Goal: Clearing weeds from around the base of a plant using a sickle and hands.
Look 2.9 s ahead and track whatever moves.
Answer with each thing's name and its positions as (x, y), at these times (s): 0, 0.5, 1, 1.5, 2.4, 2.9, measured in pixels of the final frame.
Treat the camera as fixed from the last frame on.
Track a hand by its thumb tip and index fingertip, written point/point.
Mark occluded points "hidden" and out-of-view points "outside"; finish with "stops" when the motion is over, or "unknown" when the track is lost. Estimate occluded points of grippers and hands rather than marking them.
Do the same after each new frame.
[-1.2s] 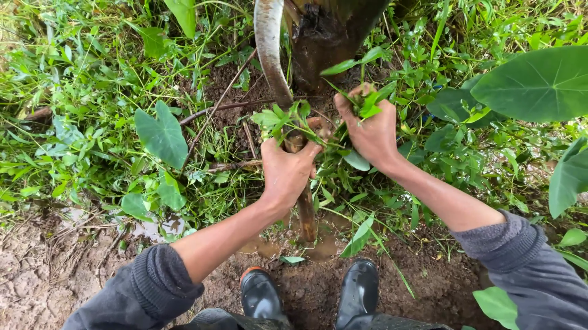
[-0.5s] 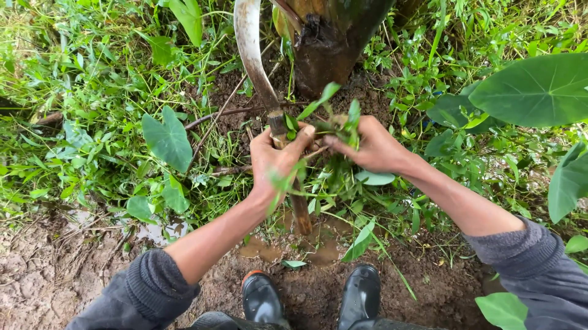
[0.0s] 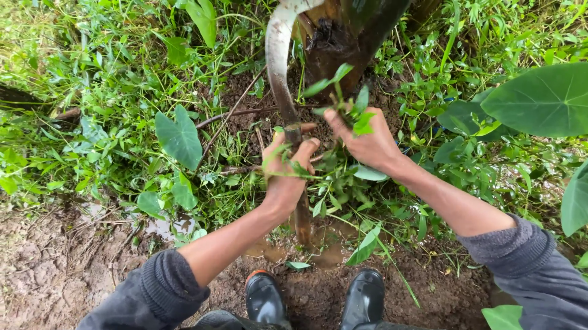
curved sickle with wooden handle: (289, 117) (253, 113) (207, 166) (188, 186) (189, 181) (147, 279)
bunch of green leafy weeds: (351, 108) (327, 117) (265, 129) (250, 137) (250, 172) (208, 187)
left hand: (316, 139)/(313, 128) (295, 130)/(288, 142) (238, 164)/(237, 154) (223, 175)/(212, 161) (205, 188)/(210, 196) (166, 268)/(173, 273)
right hand: (320, 112)/(330, 136) (288, 133)/(293, 124) (254, 71)/(264, 106) (250, 72)/(251, 103) (230, 205)/(232, 173) (184, 188)/(212, 199)

